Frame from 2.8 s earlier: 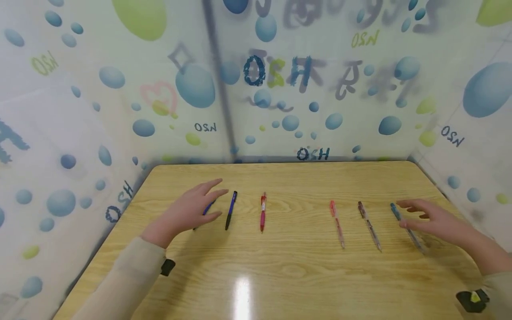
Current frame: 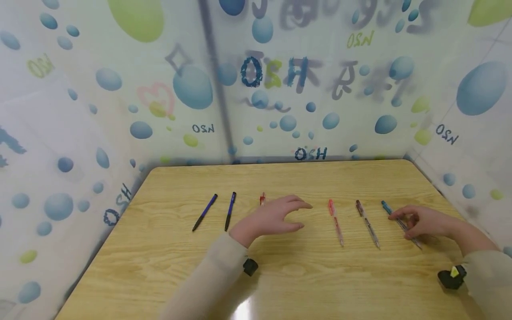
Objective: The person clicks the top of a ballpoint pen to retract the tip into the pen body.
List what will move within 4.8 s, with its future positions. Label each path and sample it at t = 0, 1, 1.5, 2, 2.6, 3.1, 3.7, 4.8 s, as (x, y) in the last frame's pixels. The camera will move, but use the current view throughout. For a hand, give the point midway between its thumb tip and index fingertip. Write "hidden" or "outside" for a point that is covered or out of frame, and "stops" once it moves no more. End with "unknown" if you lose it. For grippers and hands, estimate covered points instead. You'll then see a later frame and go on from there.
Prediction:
light blue clear pen: (402, 224) (383, 210) (363, 209) (333, 210) (311, 208) (303, 208) (298, 204) (295, 207)
left hand: (303, 217) (313, 206) (313, 197) (309, 188) (302, 186) (295, 186) (292, 181) (291, 183)
right hand: (392, 228) (382, 217) (363, 218) (332, 220) (311, 218) (304, 218) (299, 221) (295, 221)

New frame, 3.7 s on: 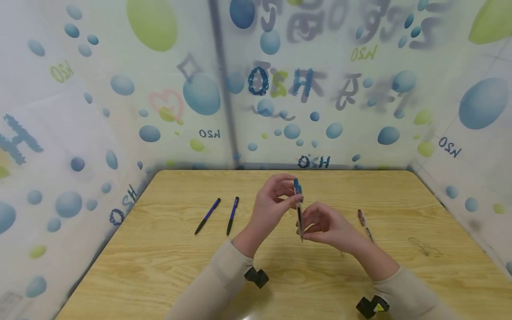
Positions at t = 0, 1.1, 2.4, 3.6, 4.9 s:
light blue clear pen: (299, 210) (297, 213) (299, 215) (346, 205) (396, 215)
left hand: (294, 187) (293, 189) (294, 194) (253, 204) (216, 209)
right hand: (300, 227) (296, 227) (299, 234) (344, 223) (395, 231)

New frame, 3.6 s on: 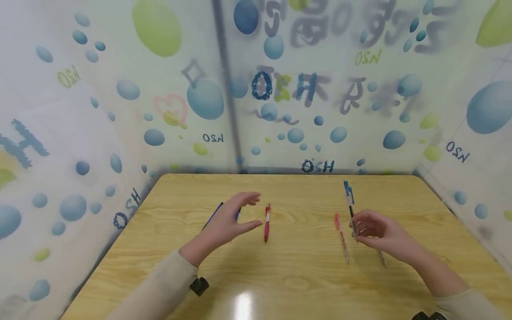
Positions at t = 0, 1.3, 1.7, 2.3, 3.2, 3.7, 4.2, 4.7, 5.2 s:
light blue clear pen: (351, 211) (402, 221) (410, 230) (416, 236) (412, 241) stops
left hand: (256, 209) (219, 214) (217, 216) (213, 218) (217, 219) (226, 218) (236, 220) (245, 222) (255, 226)
right hand: (349, 229) (402, 238) (411, 244) (416, 250) (411, 253) (415, 251) (405, 237) (386, 239) (372, 245)

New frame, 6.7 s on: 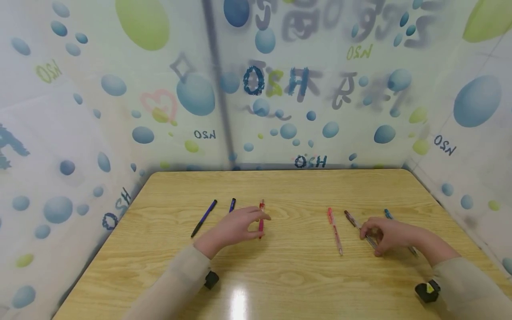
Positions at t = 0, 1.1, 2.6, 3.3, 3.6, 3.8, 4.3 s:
brown clear pen: (362, 232) (362, 230) (322, 209) (304, 210) (299, 210) (296, 209) (291, 209)
left hand: (262, 228) (294, 225) (301, 195) (296, 186) (293, 186) (291, 187) (287, 188)
right hand: (363, 246) (365, 241) (321, 227) (302, 228) (296, 228) (293, 228) (289, 227)

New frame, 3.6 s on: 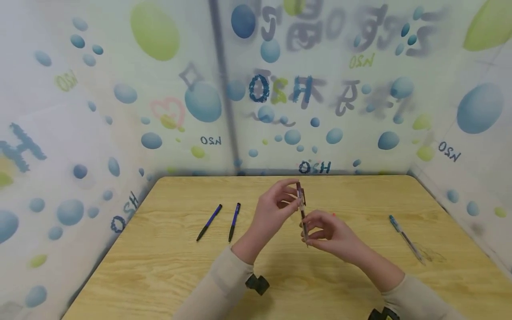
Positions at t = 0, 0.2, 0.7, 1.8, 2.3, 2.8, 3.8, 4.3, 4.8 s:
brown clear pen: (303, 214) (301, 214) (295, 214) (295, 213) (295, 213) (295, 213) (313, 206) (332, 205) (351, 209)
left hand: (297, 191) (296, 192) (292, 193) (291, 193) (291, 194) (291, 192) (282, 195) (256, 198) (234, 202)
right hand: (300, 232) (298, 232) (293, 232) (293, 229) (294, 231) (294, 230) (312, 224) (330, 219) (347, 220)

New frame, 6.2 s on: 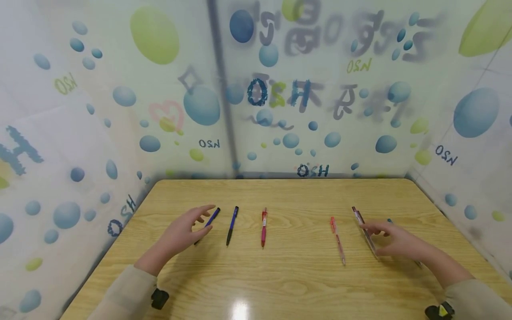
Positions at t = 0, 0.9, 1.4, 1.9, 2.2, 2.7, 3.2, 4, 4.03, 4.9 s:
left hand: (210, 217) (206, 221) (207, 224) (208, 223) (213, 220) (224, 219) (236, 223) (250, 227) (251, 227) (270, 227)
right hand: (362, 240) (366, 246) (368, 247) (366, 239) (358, 232) (337, 235) (328, 242) (330, 250) (330, 250) (332, 245)

